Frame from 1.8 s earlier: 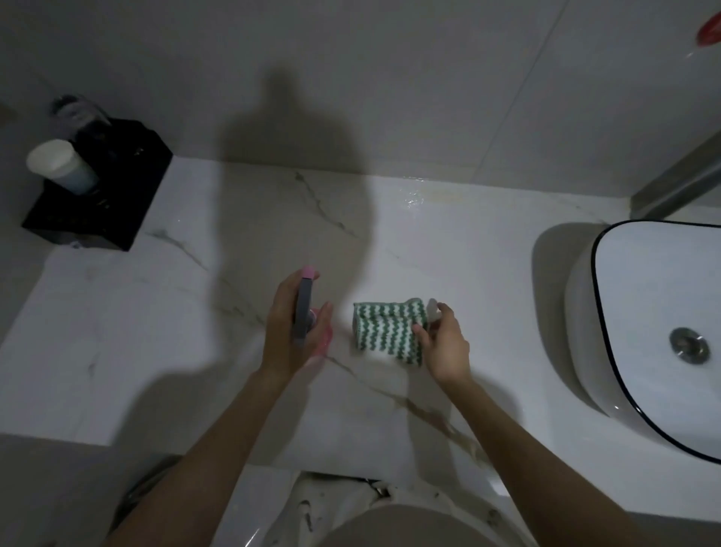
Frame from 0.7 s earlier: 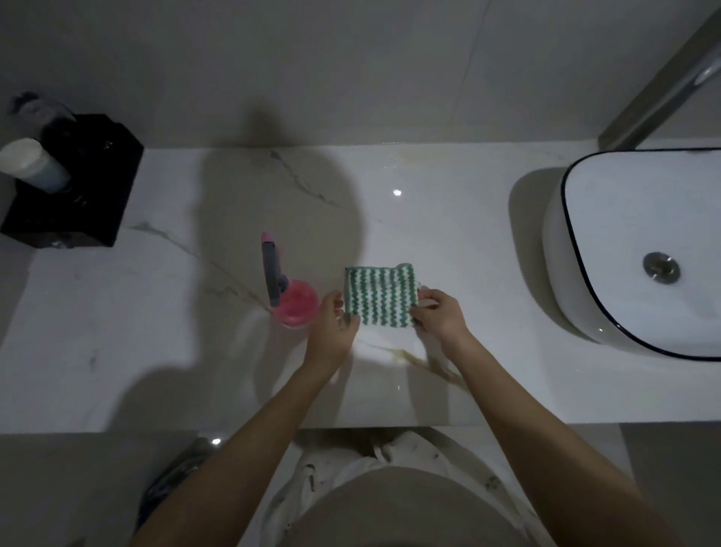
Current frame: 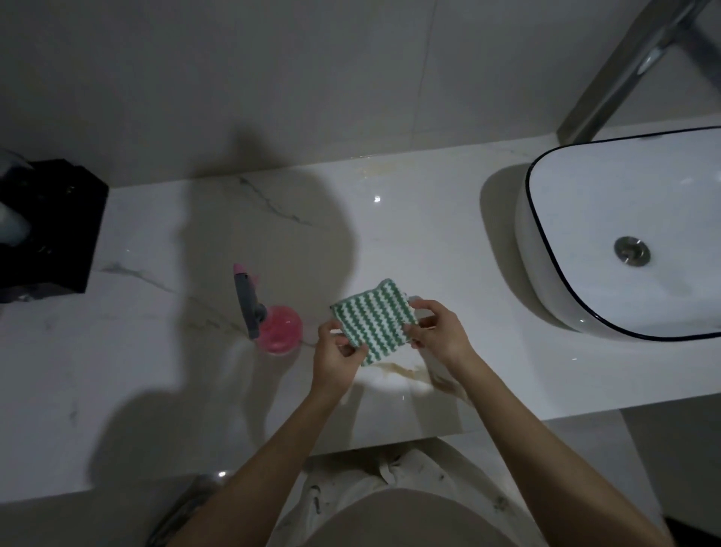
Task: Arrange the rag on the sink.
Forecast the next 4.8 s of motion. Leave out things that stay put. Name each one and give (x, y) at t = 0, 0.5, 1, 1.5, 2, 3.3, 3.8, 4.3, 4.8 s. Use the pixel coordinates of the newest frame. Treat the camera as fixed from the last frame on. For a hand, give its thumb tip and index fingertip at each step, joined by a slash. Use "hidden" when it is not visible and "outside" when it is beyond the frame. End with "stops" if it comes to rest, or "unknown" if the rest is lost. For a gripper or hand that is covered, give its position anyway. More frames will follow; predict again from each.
green and white zigzag rag: (375, 321) (380, 331) (384, 333) (390, 340) (388, 343) (403, 288) (398, 271) (393, 259) (395, 262)
left hand: (361, 350)/(344, 328) (351, 342)/(341, 332) (349, 311)/(347, 305) (380, 328)/(377, 309) (374, 337)/(369, 326) (376, 264)/(374, 255) (372, 244)/(368, 237) (363, 217)/(366, 212) (364, 245)/(369, 237)
right hand: (406, 330)/(409, 309) (413, 320)/(420, 307) (413, 311)/(406, 306) (422, 333)/(420, 321) (416, 335)/(410, 324) (439, 263)/(440, 255) (434, 236)/(427, 225) (422, 203)/(414, 208) (423, 226)/(418, 223)

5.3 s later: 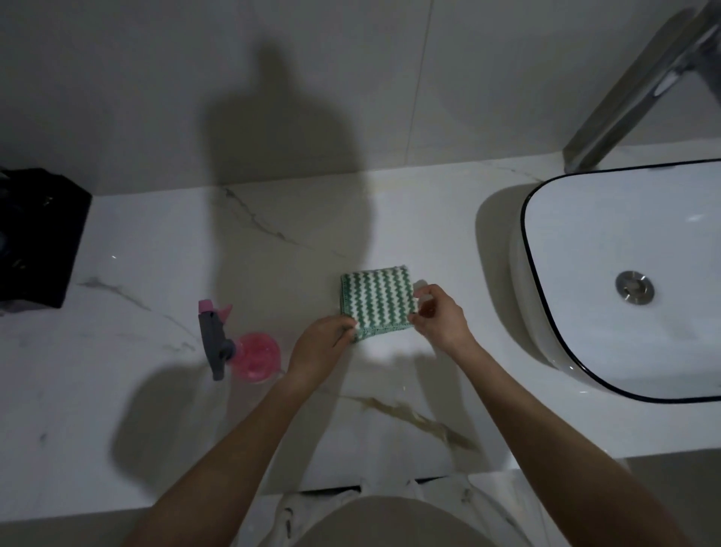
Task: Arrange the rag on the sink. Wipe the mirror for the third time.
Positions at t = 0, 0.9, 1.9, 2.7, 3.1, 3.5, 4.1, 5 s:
green and white zigzag rag: (377, 301) (381, 306) (384, 282) (372, 364) (369, 359) (374, 363) (376, 349) (387, 196)
pink spray bottle with gray trigger: (242, 352) (242, 352) (242, 352) (242, 352) (242, 352) (242, 352) (242, 355) (242, 241)
left hand: (353, 330)/(354, 326) (362, 283)/(359, 280) (354, 268)/(355, 254) (353, 409)/(354, 402) (289, 388)/(292, 387) (256, 408)/(261, 408) (241, 374)/(215, 351) (255, 227)/(251, 228)
right hand: (410, 315)/(415, 298) (389, 278)/(390, 270) (406, 275)/(403, 261) (395, 399)/(399, 391) (341, 385)/(347, 342) (342, 392)/(353, 350) (375, 344)/(368, 342) (407, 156)/(381, 156)

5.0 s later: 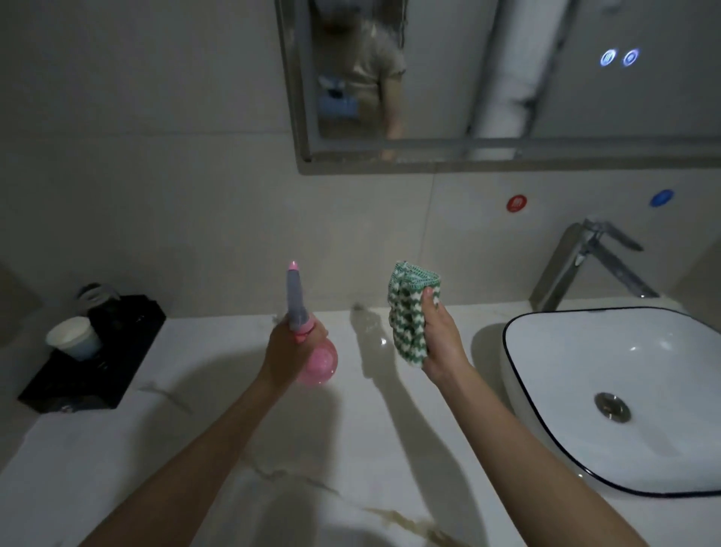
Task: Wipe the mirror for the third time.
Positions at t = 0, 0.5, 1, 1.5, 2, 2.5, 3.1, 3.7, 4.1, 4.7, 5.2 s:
green and white zigzag rag: (410, 312) (432, 207) outside outside outside (414, 24) (357, 67) (534, 109) (407, 118) (314, 87) outside
pink spray bottle with gray trigger: (309, 341) (317, 258) (308, 92) (226, 46) (349, 52) (323, 74) (276, 107) (408, 140) (325, 140) (289, 132) outside
left hand: (324, 329)/(318, 331) (331, 262)/(328, 259) (322, 94)/(316, 91) (250, 32)/(226, 9) (368, 40)/outside (326, 72)/(301, 22) (281, 109)/(257, 60) (401, 148)/(392, 122) (328, 154)/(313, 127) (301, 148)/(280, 102) outside
right hand: (423, 289)/(406, 289) (443, 184)/(430, 186) outside (258, 4)/outside (470, 1)/outside (372, 46)/outside (331, 96)/(327, 48) (494, 127)/(518, 87) (373, 144)/(381, 103) (304, 118)/(286, 79) outside

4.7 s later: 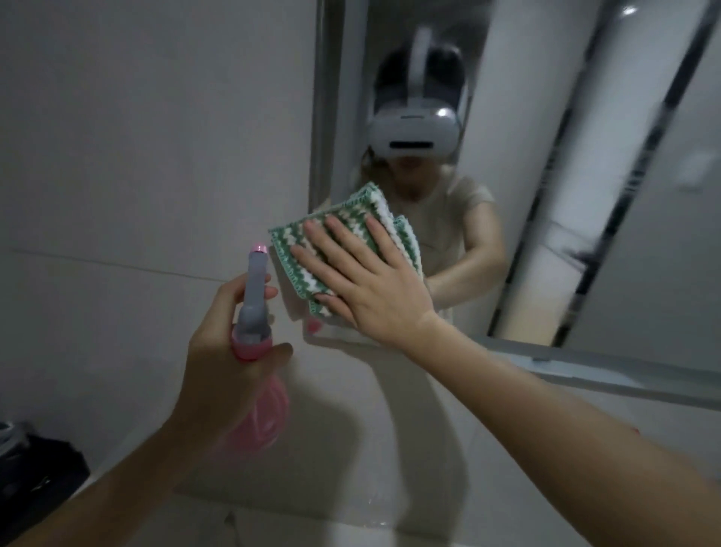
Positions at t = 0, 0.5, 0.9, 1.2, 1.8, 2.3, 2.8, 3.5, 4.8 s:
green and white zigzag rag: (344, 248) outside outside outside outside outside outside outside outside
pink spray bottle with gray trigger: (255, 372) (356, 17) outside (168, 0) outside outside outside outside (588, 173)
left hand: (297, 346)/(277, 280) outside outside outside outside outside outside outside (635, 147)/(681, 41)
right hand: (322, 283)/(306, 235) outside outside outside outside unknown

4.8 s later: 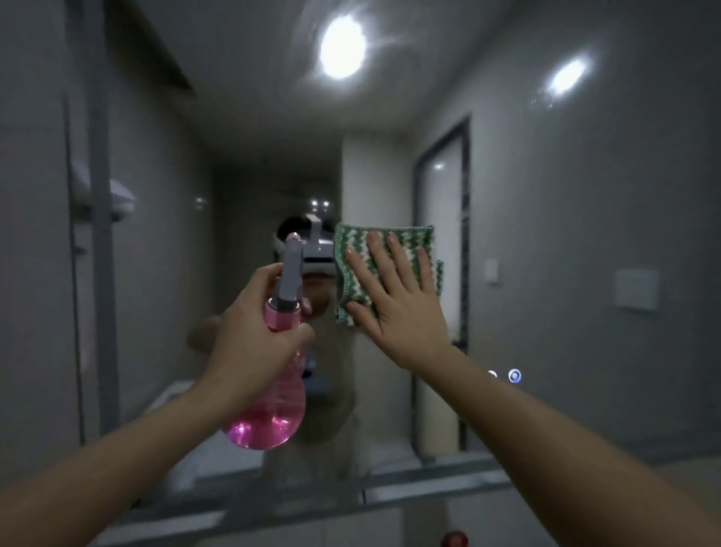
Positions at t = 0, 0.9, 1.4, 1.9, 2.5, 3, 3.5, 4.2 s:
green and white zigzag rag: (386, 273) (445, 398) (441, 137) outside (451, 31) (454, 317) (453, 454) (546, 435)
pink spray bottle with gray trigger: (276, 359) (429, 498) (391, 249) (358, 89) (388, 156) (421, 396) outside outside
left hand: (310, 332)/(306, 274) (444, 458)/(425, 400) (421, 220)/(410, 173) (386, 58)/(379, 24) (419, 134)/(413, 92) (450, 365)/(432, 344) (454, 516)/(439, 462) (591, 510)/(575, 459)
right hand: (349, 296)/(353, 249) (423, 423)/(415, 380) (413, 148)/(408, 102) outside (419, 31)/outside (424, 337)/(423, 292) (425, 482)/(422, 435) (527, 459)/(520, 420)

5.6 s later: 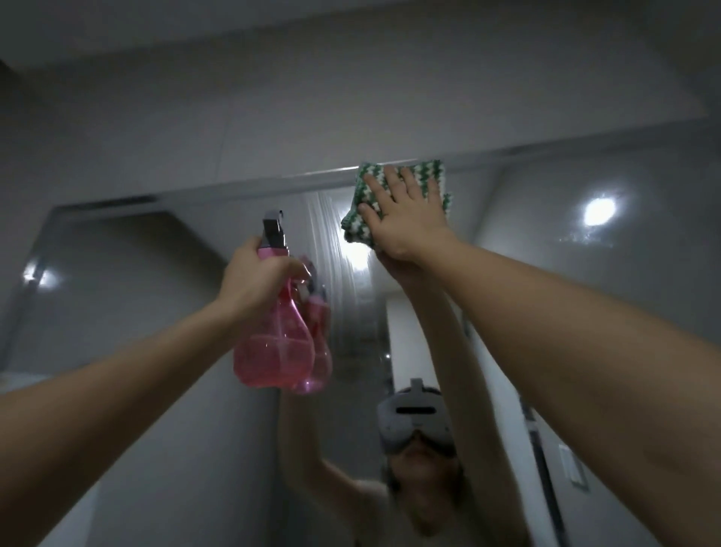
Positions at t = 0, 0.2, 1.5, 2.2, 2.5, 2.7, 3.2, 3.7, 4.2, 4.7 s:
green and white zigzag rag: (399, 203) (381, 185) outside outside outside outside outside (605, 355) (536, 228) (505, 171)
pink spray bottle with gray trigger: (274, 311) (251, 291) outside outside outside hidden outside (561, 544) (437, 378) (402, 338)
left hand: (304, 273)/(296, 253) (282, 253)/(271, 239) outside outside outside outside outside (574, 484)/(559, 408) (459, 335)/(447, 290) (429, 293)/(411, 263)
right hand: (365, 202)/(371, 169) (346, 183)/(357, 151) outside outside outside outside outside (571, 374)/(547, 317) (503, 228)/(496, 189) (474, 164)/(479, 135)

